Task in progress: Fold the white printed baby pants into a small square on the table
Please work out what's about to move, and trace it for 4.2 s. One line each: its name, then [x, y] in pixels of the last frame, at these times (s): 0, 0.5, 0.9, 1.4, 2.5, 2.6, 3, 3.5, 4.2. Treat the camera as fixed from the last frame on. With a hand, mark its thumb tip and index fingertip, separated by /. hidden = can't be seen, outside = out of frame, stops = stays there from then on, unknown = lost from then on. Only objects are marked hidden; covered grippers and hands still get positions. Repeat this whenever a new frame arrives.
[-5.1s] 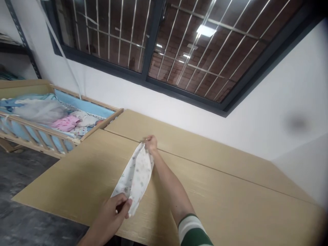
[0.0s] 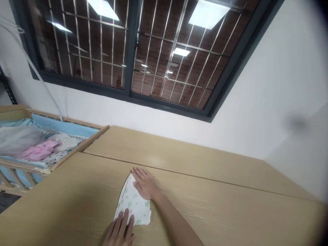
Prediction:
white printed baby pants: [134, 202] [133, 197] [135, 200] [138, 188] [137, 188] [137, 186] [137, 185] [136, 202] [135, 194]
left hand: [126, 229]/[134, 215] [116, 220]/[128, 217] [122, 218]/[126, 210] [127, 184]/[127, 178] [129, 198]/[131, 179] [130, 199]/[132, 180] [126, 186]/[129, 184] [126, 207]/[126, 202] [138, 233]/[137, 214]
right hand: [135, 182]/[132, 170] [136, 216]/[136, 197] [149, 211]/[142, 207] [150, 185]/[150, 179] [145, 197]/[148, 178] [143, 201]/[144, 182] [146, 184]/[145, 179] [143, 182]/[143, 179] [127, 212]/[120, 197]

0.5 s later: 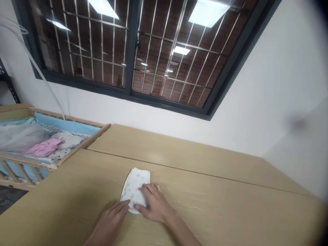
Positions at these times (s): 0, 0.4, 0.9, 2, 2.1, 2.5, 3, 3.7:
white printed baby pants: [135, 190] [137, 192] [140, 182] [139, 182] [139, 181] [138, 180] [138, 195] [137, 188]
left hand: [120, 211]/[130, 209] [125, 209]/[128, 202] [128, 178]/[129, 173] [131, 192]/[133, 174] [132, 192]/[133, 175] [128, 180]/[131, 178] [129, 199]/[128, 195] [140, 223]/[139, 206]
right hand: [138, 207]/[138, 190] [150, 203]/[144, 199] [151, 180]/[151, 174] [146, 191]/[149, 173] [145, 194]/[145, 177] [147, 178]/[146, 174] [144, 177]/[144, 174] [130, 203]/[123, 190]

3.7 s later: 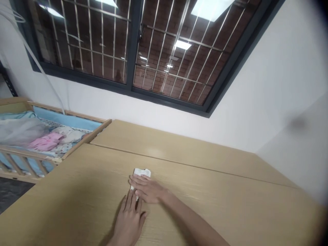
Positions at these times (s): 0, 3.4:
white printed baby pants: [140, 179] [130, 200]
left hand: [144, 210]/[142, 196] [103, 165]/[99, 163]
right hand: [135, 193]/[128, 181] [168, 182]/[161, 174]

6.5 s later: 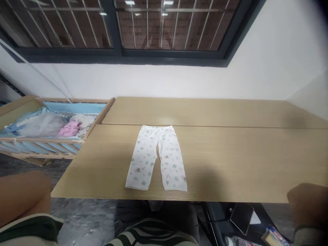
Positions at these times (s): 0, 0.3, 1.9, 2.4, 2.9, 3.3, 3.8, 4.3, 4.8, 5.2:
white printed baby pants: [156, 143] [156, 143] [156, 143] [156, 143] [155, 143] [157, 144] [145, 160] [144, 154] [144, 160] [147, 159]

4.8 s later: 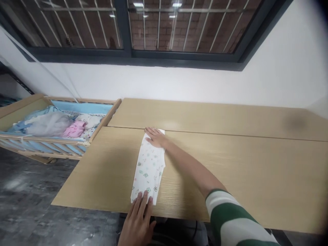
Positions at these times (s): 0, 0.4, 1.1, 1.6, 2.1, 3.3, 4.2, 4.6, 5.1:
white printed baby pants: [150, 167] [154, 167] [161, 185] [159, 160] [158, 156] [159, 155] [157, 152] [158, 151] [163, 154]
left hand: [150, 215]/[152, 198] [153, 211]/[158, 196] [146, 224]/[154, 229] [152, 143]/[154, 139] [165, 191]/[158, 178] [151, 155]/[148, 147] [155, 160]/[151, 147] [155, 158]/[156, 149] [159, 160]/[156, 153]
right hand: [146, 138]/[144, 130] [150, 136]/[148, 127] [173, 224]/[163, 221] [165, 145]/[166, 141] [152, 174]/[143, 165] [170, 152]/[169, 155] [163, 160]/[162, 146] [167, 157]/[163, 147] [166, 143]/[167, 135]

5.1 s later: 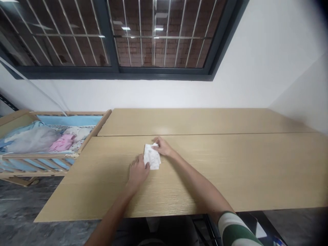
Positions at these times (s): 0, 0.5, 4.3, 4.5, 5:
white printed baby pants: [152, 156] [151, 153] [140, 169] [153, 163] [153, 152]
left hand: [147, 162]/[144, 155] [162, 175]/[156, 164] [99, 143]/[93, 139] [134, 138]/[132, 139] [145, 136]/[144, 133]
right hand: [153, 145]/[154, 139] [151, 161]/[143, 155] [159, 141]/[160, 137] [166, 139]/[163, 138] [164, 137]/[163, 136]

